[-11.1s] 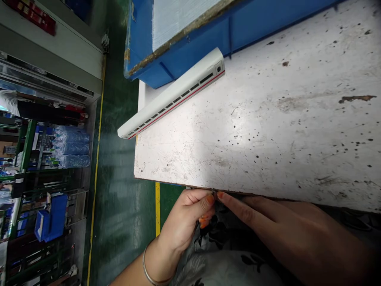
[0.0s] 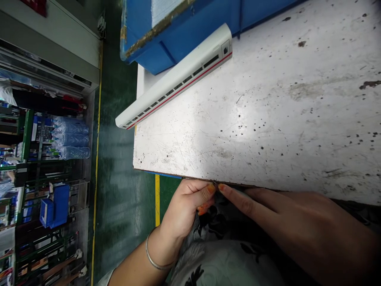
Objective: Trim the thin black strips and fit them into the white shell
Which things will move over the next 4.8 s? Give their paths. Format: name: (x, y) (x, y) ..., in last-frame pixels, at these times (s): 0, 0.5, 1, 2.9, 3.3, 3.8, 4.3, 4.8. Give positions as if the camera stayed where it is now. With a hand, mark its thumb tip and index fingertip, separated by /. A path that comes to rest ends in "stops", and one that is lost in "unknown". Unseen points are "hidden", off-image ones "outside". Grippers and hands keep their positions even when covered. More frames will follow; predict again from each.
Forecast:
thin black strip: (197, 218) (197, 218) (198, 227) hidden hidden hidden (156, 191) (202, 180)
left hand: (219, 183)/(206, 205) (220, 183)/(207, 205) (221, 194)/(220, 209) unknown

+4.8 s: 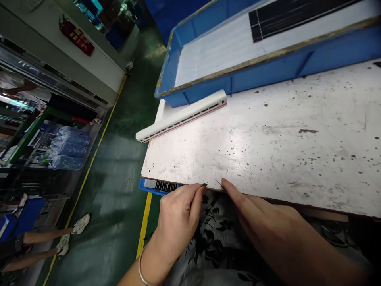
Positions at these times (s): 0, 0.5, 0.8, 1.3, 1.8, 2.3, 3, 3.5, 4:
thin black strip: (203, 187) (154, 230) (207, 194) stops
left hand: (200, 190)/(205, 190) (205, 193)/(209, 196) (210, 192)/(210, 213) (214, 191)/(211, 205) (210, 191)/(209, 210) (210, 191)/(208, 211) (210, 192)/(210, 209) stops
right hand: (257, 221)/(223, 187) (254, 217)/(221, 186) (254, 219)/(220, 188) (250, 220)/(218, 188) (248, 218)/(221, 191) (233, 216)/(215, 191) (229, 229)/(217, 189) (235, 228)/(219, 188) (239, 228)/(216, 190)

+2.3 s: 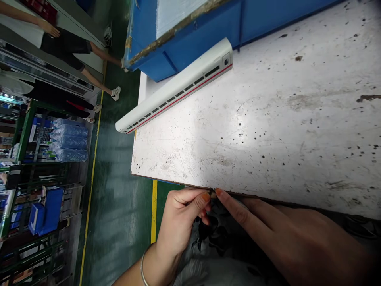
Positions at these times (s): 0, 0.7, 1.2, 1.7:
left hand: (210, 191)/(209, 216) (211, 192)/(211, 213) (212, 193)/(214, 210) (211, 194)/(210, 211)
right hand: (241, 220)/(217, 191) (236, 238)/(220, 191) (243, 234)/(222, 190) (248, 235)/(219, 193)

